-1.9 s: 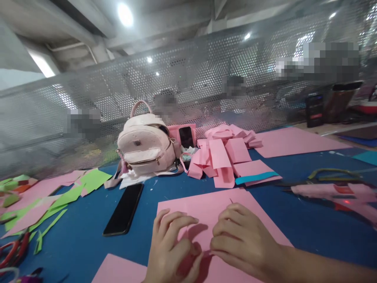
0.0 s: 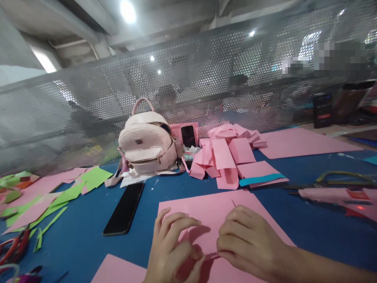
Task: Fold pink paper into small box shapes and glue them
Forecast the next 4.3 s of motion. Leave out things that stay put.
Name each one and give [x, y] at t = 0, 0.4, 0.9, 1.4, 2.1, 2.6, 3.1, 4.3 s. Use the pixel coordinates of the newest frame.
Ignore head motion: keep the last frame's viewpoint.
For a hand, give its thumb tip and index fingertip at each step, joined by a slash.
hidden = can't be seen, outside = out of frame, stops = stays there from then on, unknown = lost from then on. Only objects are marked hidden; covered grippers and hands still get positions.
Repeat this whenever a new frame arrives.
pink paper box piece: [211, 228] [212, 229] [211, 229] [212, 227] [216, 224] [223, 217] [223, 229] [225, 240]
left hand: [197, 244]/[196, 256] [196, 246]/[197, 257] [197, 247]/[198, 258] [196, 245]/[196, 254] [192, 238]/[195, 250] [194, 227]/[188, 237] [200, 228]/[200, 221] [220, 235]/[218, 219]
right hand: [221, 243]/[223, 252] [222, 245]/[222, 254] [225, 246]/[223, 256] [233, 239]/[236, 255] outside [319, 282]/[285, 243] [237, 231]/[236, 229] unknown

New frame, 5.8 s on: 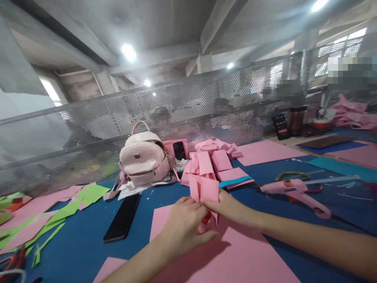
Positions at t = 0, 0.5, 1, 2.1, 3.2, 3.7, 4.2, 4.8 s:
pink paper box piece: [205, 198] [196, 196] [195, 206] [189, 206] [188, 198] [192, 192] [198, 188] [199, 187]
left hand: [214, 233]/[204, 225] [196, 214]/[195, 215] [189, 222]/[194, 220] [192, 207]/[195, 209] [191, 206]/[192, 188] [183, 204]/[193, 200] [203, 226]/[206, 225] [191, 216]/[191, 216]
right hand: [200, 201]/[200, 203] [198, 209]/[196, 197] [195, 213]/[197, 210] [195, 209]/[199, 212] [200, 195]/[201, 198] [199, 192]/[202, 197] [202, 186]/[206, 190] [203, 186]/[206, 189]

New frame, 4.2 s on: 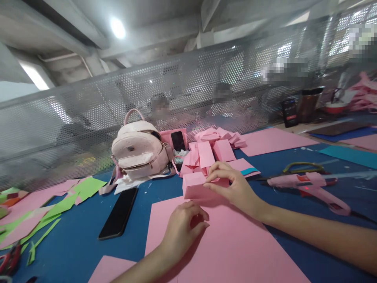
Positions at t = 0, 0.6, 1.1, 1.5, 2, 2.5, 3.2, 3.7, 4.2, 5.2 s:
pink paper box piece: [199, 185] [201, 183] [199, 185] [199, 185] [199, 186] [200, 185] [202, 185] [202, 192] [201, 197] [197, 208]
left hand: [204, 223]/[208, 222] [192, 214]/[192, 214] [169, 221]/[178, 225] [168, 221]/[177, 226] [179, 214]/[178, 223] [175, 219]/[180, 224] [241, 247]/[243, 254] unknown
right hand: [204, 183]/[208, 187] [205, 182]/[208, 185] [205, 182]/[209, 184] [206, 182]/[209, 184] [206, 182]/[209, 184] [206, 182]/[210, 184] [208, 180]/[211, 183] [207, 189]/[212, 192] [205, 199]/[207, 203] unknown

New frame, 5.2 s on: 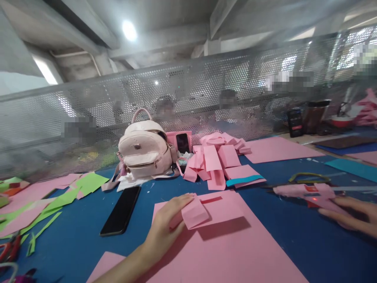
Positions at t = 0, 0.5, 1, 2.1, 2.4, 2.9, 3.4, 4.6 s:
pink paper box piece: [204, 211] [205, 208] [196, 201] stops

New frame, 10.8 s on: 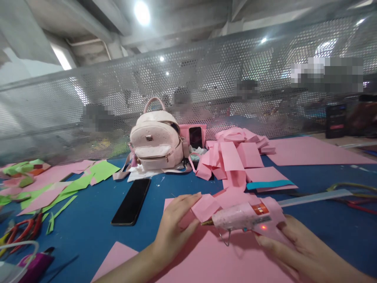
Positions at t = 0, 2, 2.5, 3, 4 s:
pink hot glue gun: [252, 215] hidden hidden [269, 205] [267, 215]

